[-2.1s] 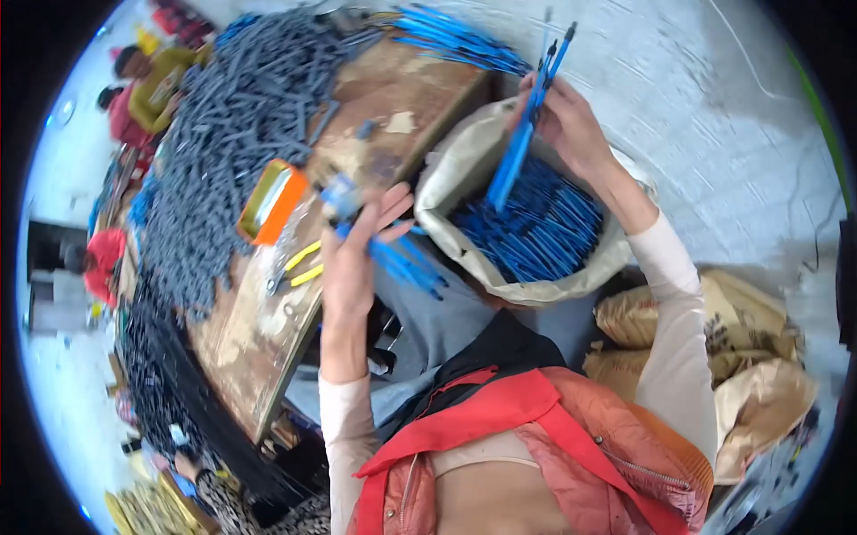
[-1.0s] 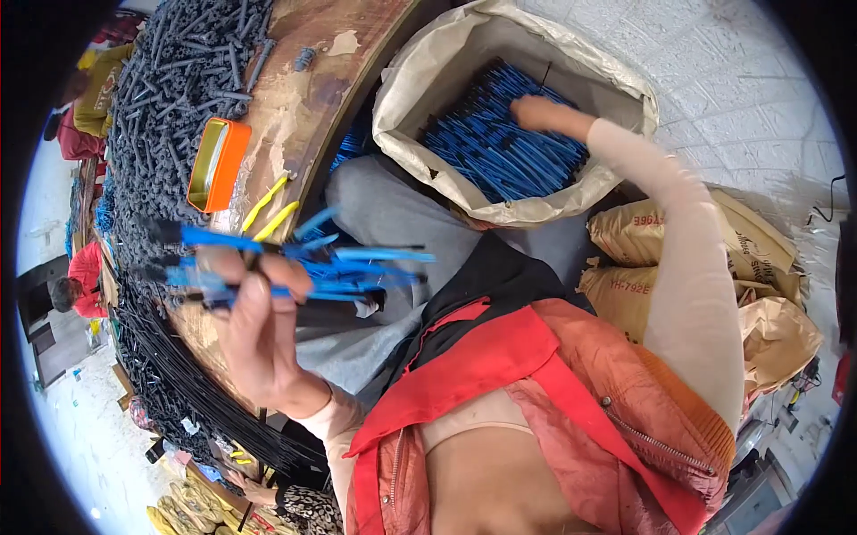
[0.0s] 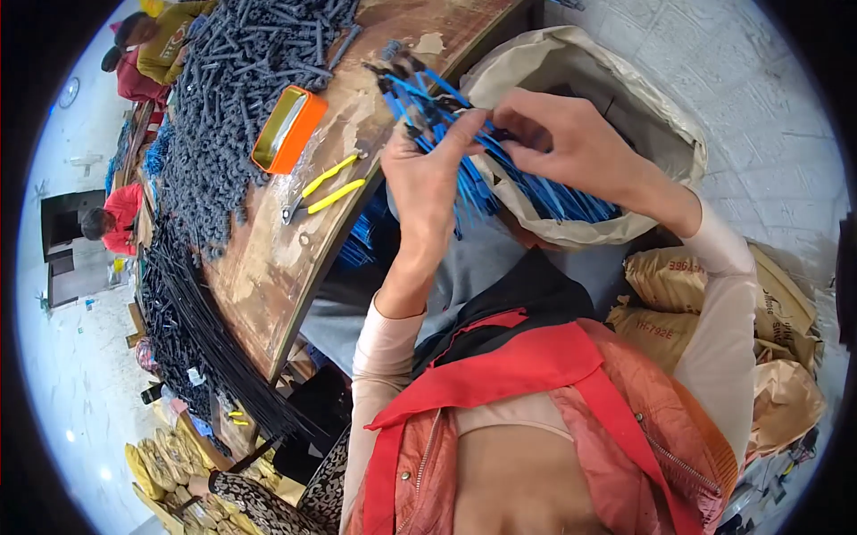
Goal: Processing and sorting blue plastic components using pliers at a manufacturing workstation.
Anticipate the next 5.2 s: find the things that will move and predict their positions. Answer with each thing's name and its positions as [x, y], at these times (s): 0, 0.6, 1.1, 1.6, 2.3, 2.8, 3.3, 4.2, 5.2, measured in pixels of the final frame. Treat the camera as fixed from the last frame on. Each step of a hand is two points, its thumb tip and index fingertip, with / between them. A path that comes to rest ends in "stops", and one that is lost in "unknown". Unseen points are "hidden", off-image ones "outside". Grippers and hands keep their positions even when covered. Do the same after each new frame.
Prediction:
bundle of blue ribs with black tips: [439, 134] [340, 264] [390, 182] [394, 179] [426, 147] [367, 269] [373, 190] [317, 334] [333, 329]
left hand: [478, 115]/[466, 110] [289, 246]/[282, 207] [377, 152]/[381, 141] [386, 142]/[387, 127] [437, 130]/[427, 115] [364, 307]/[365, 277] [358, 162]/[350, 147] [280, 357]/[269, 321] [319, 309]/[304, 283]
right hand: [512, 149]/[503, 126] [565, 159]/[567, 151] [600, 139]/[600, 129] [596, 106]/[589, 84] [487, 137]/[462, 125] [575, 150]/[573, 146] [629, 103]/[629, 94] [568, 147]/[570, 149] [489, 153]/[479, 128]

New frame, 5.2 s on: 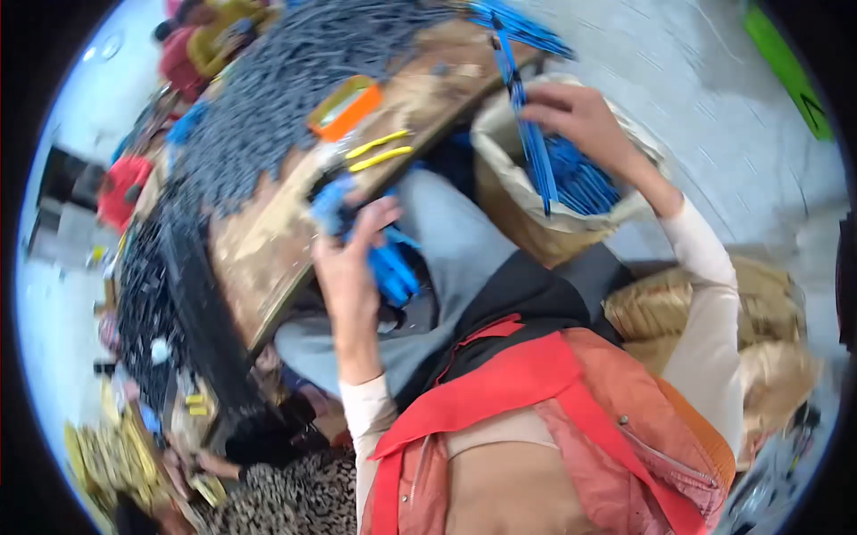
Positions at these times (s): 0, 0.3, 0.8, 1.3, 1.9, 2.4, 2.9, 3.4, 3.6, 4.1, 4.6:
bundle of blue ribs with black tips: [372, 243] [347, 247] [342, 276] [339, 244] [339, 267] [380, 290] [376, 289] [381, 296] stops
left hand: [370, 213]/[357, 194] [362, 234]/[339, 223] [341, 267]/[330, 253] [296, 228]/[334, 209] [339, 248]/[340, 232] [384, 275]/[386, 263] [381, 275]/[382, 262] [382, 279]/[390, 268] stops
right hand: [528, 121]/[520, 109] [392, 239]/[385, 218] [374, 247]/[363, 240] [359, 101]/[356, 99] [341, 124]/[336, 119] [378, 245]/[355, 240] [363, 263]/[351, 257] [376, 247]/[353, 235] [386, 259]/[366, 245] [329, 198]/[316, 181] [386, 244]/[370, 244]

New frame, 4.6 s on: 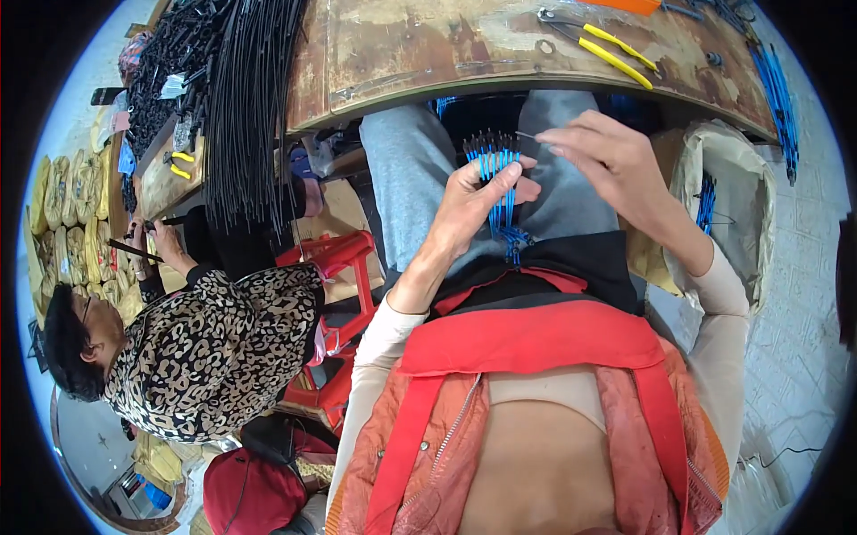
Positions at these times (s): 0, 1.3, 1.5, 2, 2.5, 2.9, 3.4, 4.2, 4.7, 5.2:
bundle of blue ribs with black tips: [498, 190] [499, 196] [501, 196] [502, 201] [499, 196] [502, 199] [500, 177] [506, 138] [490, 105] [488, 107]
thin metal wire: [528, 135] [514, 142] [513, 143] [512, 146] [510, 143] [504, 147] [484, 122] [515, 99] [484, 73] [485, 74]
left hand: [517, 169]/[528, 166] [516, 171]/[529, 171] [517, 170]/[531, 171] [516, 170]/[533, 173] [509, 165]/[530, 171] [509, 164]/[533, 172] [518, 154]/[530, 152] [529, 109]/[541, 94] [513, 90]/[523, 77] [508, 89]/[519, 78]
right hand: [567, 156]/[552, 140] [561, 157]/[538, 139] [557, 163]/[534, 141] [556, 157]/[535, 140] [548, 149]/[529, 133] [547, 158]/[522, 141] [523, 125]/[492, 86] outside [564, 48]/[532, 19] [562, 53]/[522, 22]

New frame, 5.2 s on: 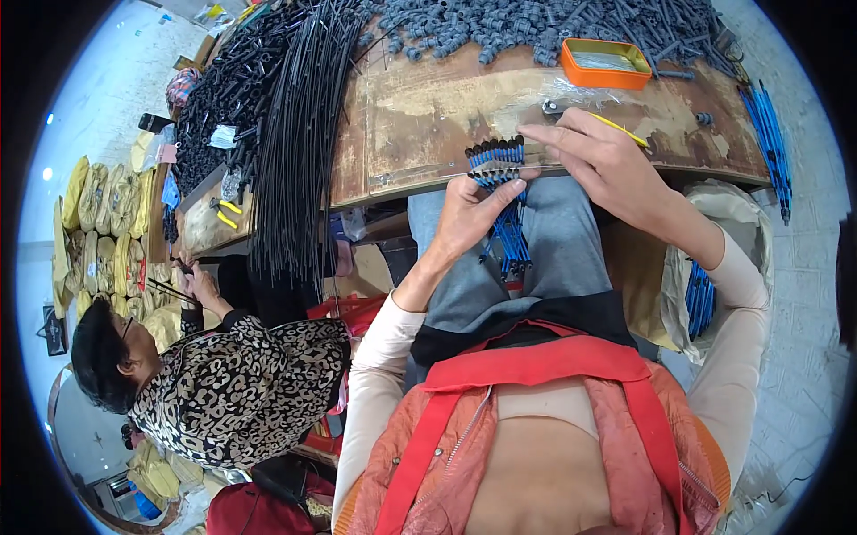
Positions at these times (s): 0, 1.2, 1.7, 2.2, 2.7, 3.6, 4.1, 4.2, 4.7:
bundle of blue ribs with black tips: [503, 201] [506, 196] [507, 198] [510, 200] [514, 203] [526, 210] [488, 164] [484, 166] [512, 238]
left hand: [520, 185]/[529, 173] [520, 182]/[531, 168] [521, 182]/[532, 168] [523, 182]/[536, 168] [527, 186]/[538, 173] [541, 193]/[551, 179] [512, 99]/[500, 52] [491, 38]/[466, 6] [535, 238]/[544, 219]
right hand: [563, 155]/[530, 130] [564, 145]/[532, 128] [565, 145]/[531, 126] [558, 151]/[529, 130] [549, 147]/[531, 134] [582, 132]/[566, 116] [527, 150]/[467, 174] [541, 169]/[463, 192] [523, 180]/[482, 175]

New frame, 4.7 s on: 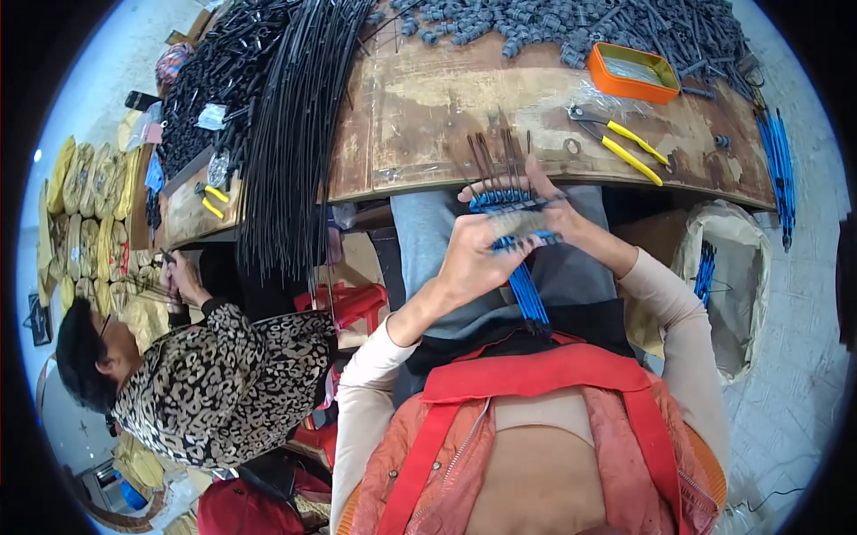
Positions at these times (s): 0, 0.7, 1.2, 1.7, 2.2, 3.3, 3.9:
bundle of blue ribs with black tips: [514, 241] [496, 185] [480, 189] [487, 221] [490, 211] stops
thin metal wire: hidden hidden hidden [485, 211] [472, 204] [515, 210] [512, 205]
thin metal wire: hidden hidden [470, 126] [479, 190] [478, 185] [501, 191] [500, 187]
left hand: [540, 244]/[551, 224] [512, 177]/[514, 151] [496, 199]/[482, 150] [494, 202]/[510, 158] [499, 197]/[511, 156] [492, 204]/[512, 158] [494, 207]/[514, 151]
right hand: [528, 181]/[484, 171] [489, 166]/[472, 152] [464, 160]/[452, 150] [538, 220]/[526, 156] [627, 73]/[626, 68] [531, 129]/[508, 109] [519, 122]/[494, 105]

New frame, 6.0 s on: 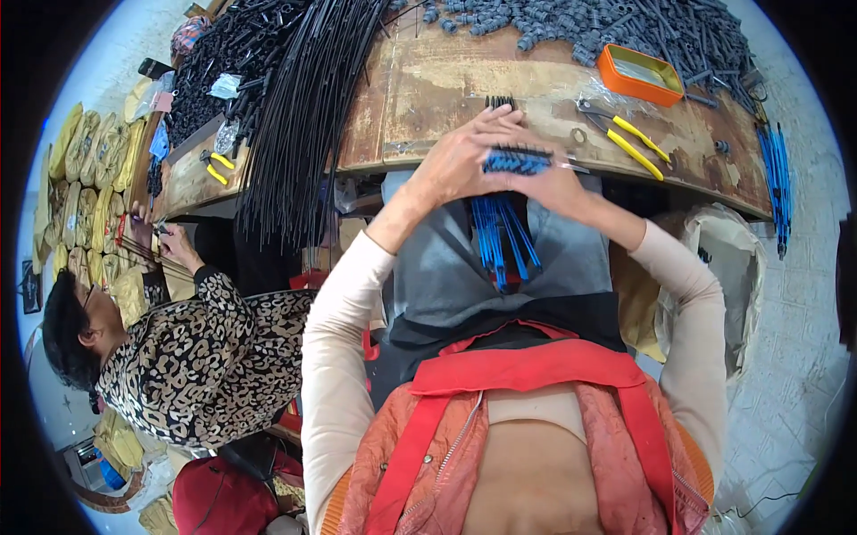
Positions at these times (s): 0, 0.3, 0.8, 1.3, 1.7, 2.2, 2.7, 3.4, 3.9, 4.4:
bundle of blue ribs with black tips: [506, 194] [545, 140] [539, 178] [540, 190] [535, 186] [531, 174] [535, 179] stops
thin metal wire: hidden hidden hidden [547, 133] [534, 130] [533, 100] [536, 107] [538, 106] [540, 100] [544, 98]
small gray plastic hub: hidden hidden hidden [504, 39] [497, 53] [469, 92] [485, 84] [490, 83] [494, 86] [503, 88]
left hand: [510, 177]/[526, 137] [543, 179]/[536, 146] [534, 223]/[541, 197] [521, 61]/[509, 46] [503, 59]/[498, 48] [473, 88]/[461, 72] [468, 82]/[479, 68] [480, 90]/[482, 67] [482, 91]/[484, 68] [490, 95]/[494, 80]
right hand: [495, 186]/[487, 142] [527, 153]/[518, 106] [526, 174]/[517, 153] [521, 179]/[512, 158] [515, 180]/[508, 159] [515, 149]/[504, 136] [520, 157]/[508, 144] stops

